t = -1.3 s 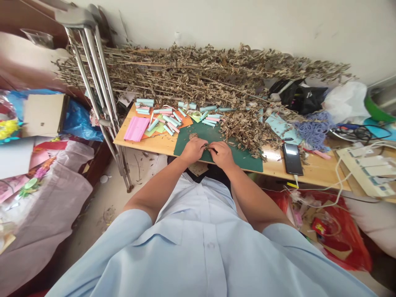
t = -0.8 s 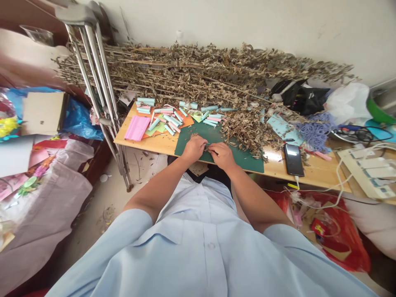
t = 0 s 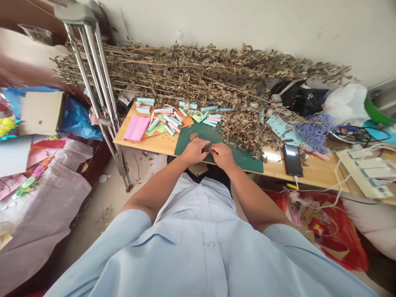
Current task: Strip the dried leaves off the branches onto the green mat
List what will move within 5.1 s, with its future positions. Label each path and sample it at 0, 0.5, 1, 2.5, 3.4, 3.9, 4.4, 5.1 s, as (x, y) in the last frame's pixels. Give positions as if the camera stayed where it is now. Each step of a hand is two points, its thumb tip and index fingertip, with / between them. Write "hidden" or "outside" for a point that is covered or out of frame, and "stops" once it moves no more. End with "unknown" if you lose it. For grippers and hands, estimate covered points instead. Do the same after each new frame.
left hand: (205, 151)/(210, 143) (205, 148)/(210, 144) (205, 149)/(210, 143) (202, 139)/(202, 129) (204, 148)/(208, 139) (197, 151)/(204, 144) (199, 147)/(200, 149) (204, 146)/(207, 147)

